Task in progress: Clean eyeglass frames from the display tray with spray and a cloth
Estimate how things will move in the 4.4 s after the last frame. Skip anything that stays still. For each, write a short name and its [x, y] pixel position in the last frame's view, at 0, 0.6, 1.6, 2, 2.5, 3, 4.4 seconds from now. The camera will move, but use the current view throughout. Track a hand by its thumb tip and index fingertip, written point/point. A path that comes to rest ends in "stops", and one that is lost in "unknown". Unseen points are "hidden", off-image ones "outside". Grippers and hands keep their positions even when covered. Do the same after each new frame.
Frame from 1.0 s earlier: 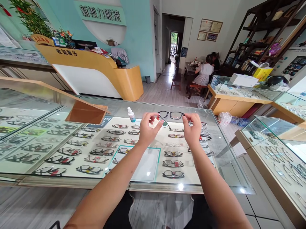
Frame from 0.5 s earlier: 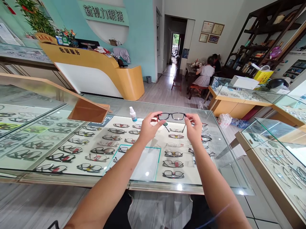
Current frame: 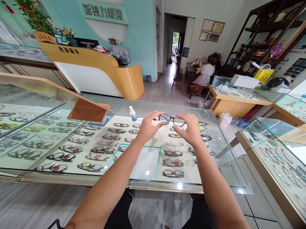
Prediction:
black eyeglasses with red tips: [172, 120] [171, 120] [175, 114] [167, 118] [169, 115] [171, 116] [173, 115]
small white spray bottle: [133, 114] [133, 114] [146, 120] [149, 121] [159, 127] [163, 129] hidden
left hand: [166, 122]/[165, 113] [163, 121]/[162, 111] [142, 107]/[148, 120] [146, 109]/[158, 123] [160, 117]/[162, 131] [167, 121]/[167, 128] unknown

